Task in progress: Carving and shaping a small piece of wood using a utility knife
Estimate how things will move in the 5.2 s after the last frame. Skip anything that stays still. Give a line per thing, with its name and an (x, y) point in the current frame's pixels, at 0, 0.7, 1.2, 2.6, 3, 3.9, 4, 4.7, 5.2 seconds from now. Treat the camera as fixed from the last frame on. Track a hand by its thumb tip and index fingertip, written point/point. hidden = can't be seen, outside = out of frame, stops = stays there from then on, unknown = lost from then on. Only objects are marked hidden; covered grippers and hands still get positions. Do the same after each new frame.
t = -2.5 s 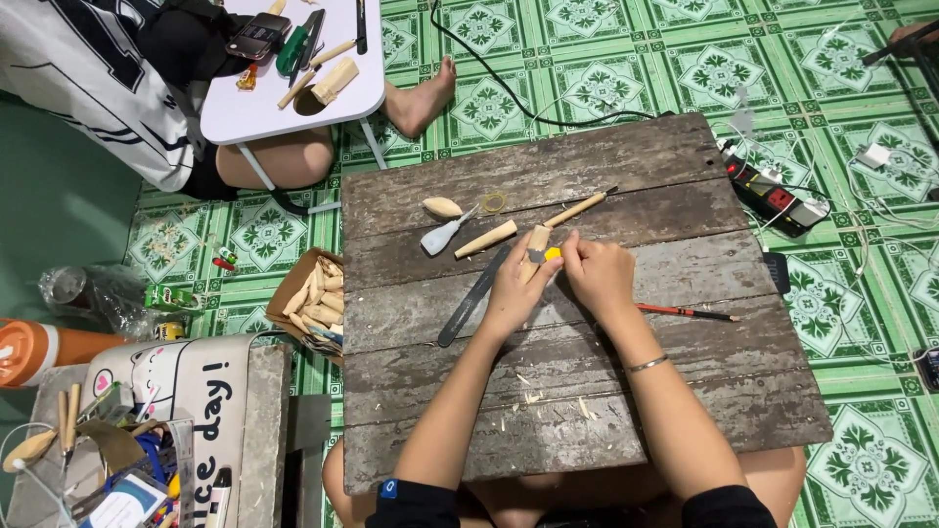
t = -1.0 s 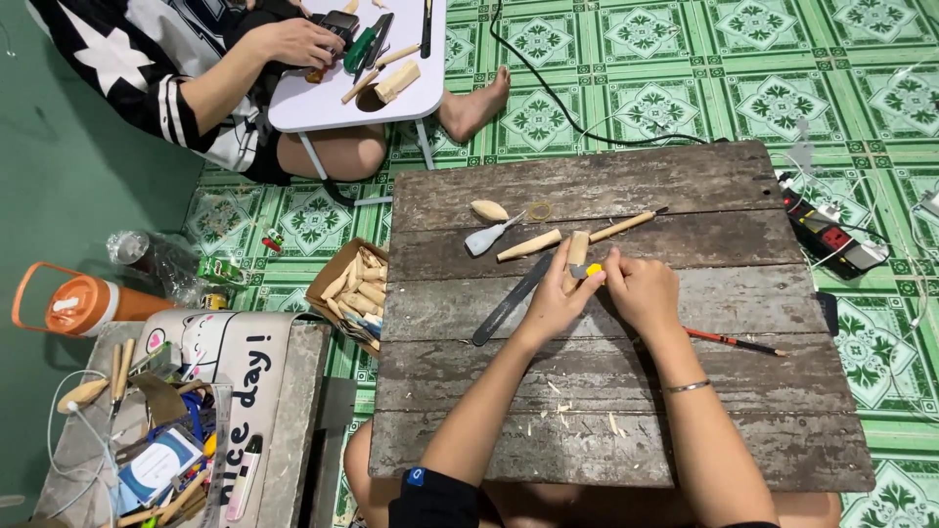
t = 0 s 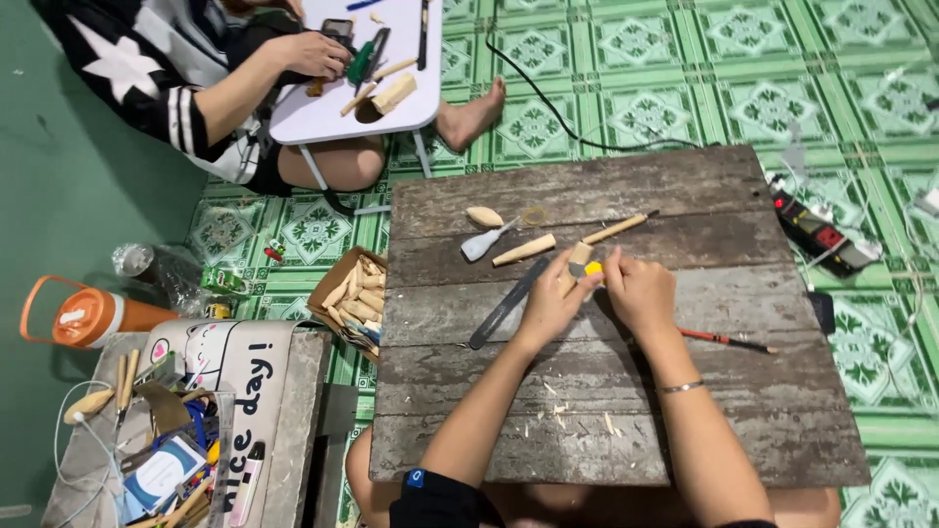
yellow utility knife: (593, 268) (594, 265) (593, 264) (621, 254) (612, 263) (604, 269) stops
left hand: (602, 274)/(581, 247) (594, 272)/(573, 254) (601, 269)/(580, 254) (586, 269)/(578, 240) (600, 279)/(594, 267) (614, 278)/(595, 263) (613, 277)/(596, 266) (615, 276)/(584, 257) (610, 277)/(584, 259)
right hand: (617, 250)/(618, 289) (614, 249)/(620, 287) (607, 248)/(614, 284) (637, 234)/(634, 276) (628, 243)/(632, 281) (622, 249)/(625, 285) stops

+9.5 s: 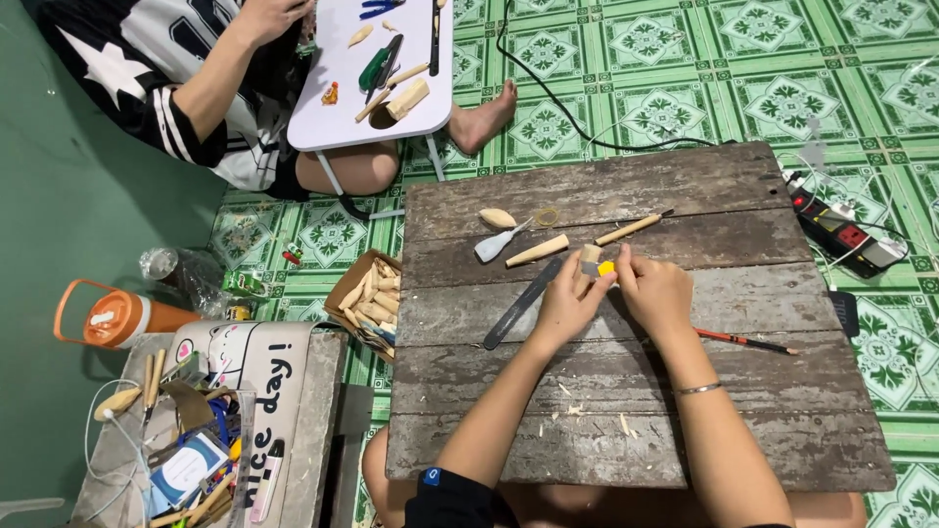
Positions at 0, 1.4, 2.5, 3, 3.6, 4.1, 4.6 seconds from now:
left hand: (614, 273)/(590, 253) (611, 277)/(581, 252) (613, 281)/(592, 275) (605, 284)/(589, 263) stops

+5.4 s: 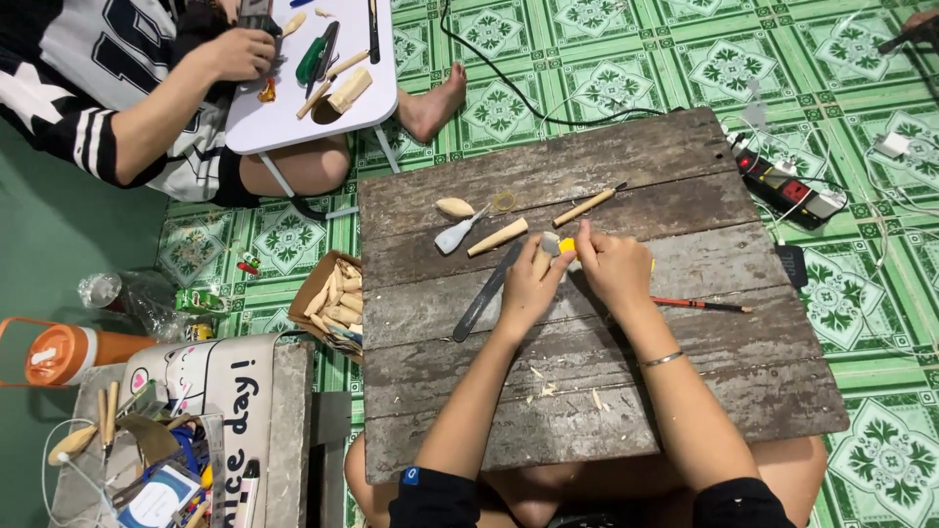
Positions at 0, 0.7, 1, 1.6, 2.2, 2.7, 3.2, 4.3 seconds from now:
yellow utility knife: (568, 245) (571, 245) (563, 255) (566, 245) (566, 246) (567, 251) (566, 251) (713, 221)
left hand: (571, 252)/(550, 243) (573, 254)/(547, 239) (571, 264)/(549, 247) (567, 257)/(552, 259) (571, 253)/(553, 262) (572, 258)/(553, 259) (574, 258)/(551, 245) (563, 252)/(550, 240)
right hand: (580, 227)/(592, 263) (585, 226)/(591, 262) (577, 233)/(589, 267) (583, 229)/(592, 269) (581, 227)/(588, 265) (583, 231)/(593, 266) (580, 232)/(589, 263) (701, 227)/(747, 196)

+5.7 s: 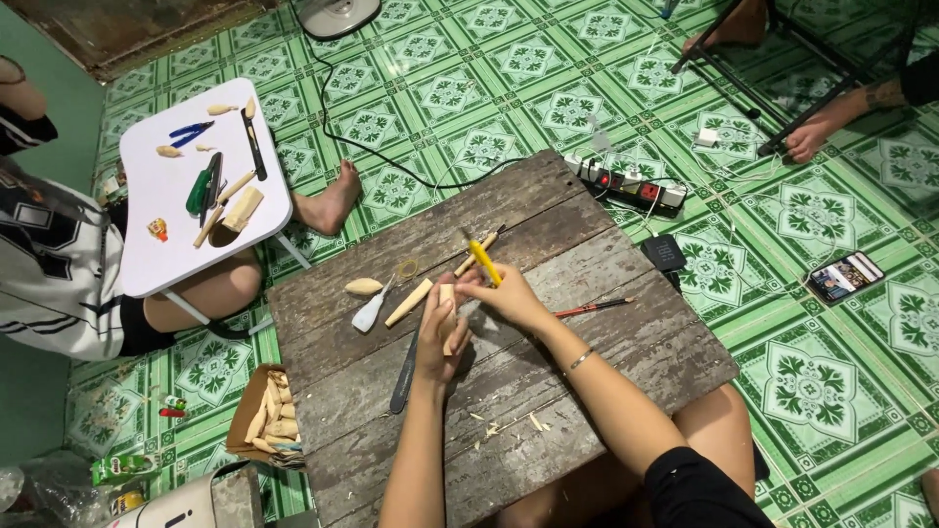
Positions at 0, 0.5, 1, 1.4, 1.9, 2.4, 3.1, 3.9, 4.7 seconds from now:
small wooden workpiece: (448, 314) (452, 315) (455, 310) (448, 296) stops
yellow utility knife: (483, 260) (482, 266) (472, 281) (475, 295) (472, 301) (469, 290) (469, 300) (474, 302) (474, 307)
left hand: (447, 302)/(446, 272) (439, 300)/(459, 279) (439, 293)/(437, 278) (475, 304)/(443, 270) (485, 304)/(444, 269) (475, 296)/(442, 275) (479, 303)/(439, 277) stops
right hand: (457, 294)/(463, 282) (460, 295)/(464, 280) (481, 266)/(493, 292) (480, 278)/(495, 294) (480, 282)/(498, 295) (481, 272)/(493, 292) (477, 283)/(497, 300) (483, 278)/(500, 304) (484, 284)/(502, 305)

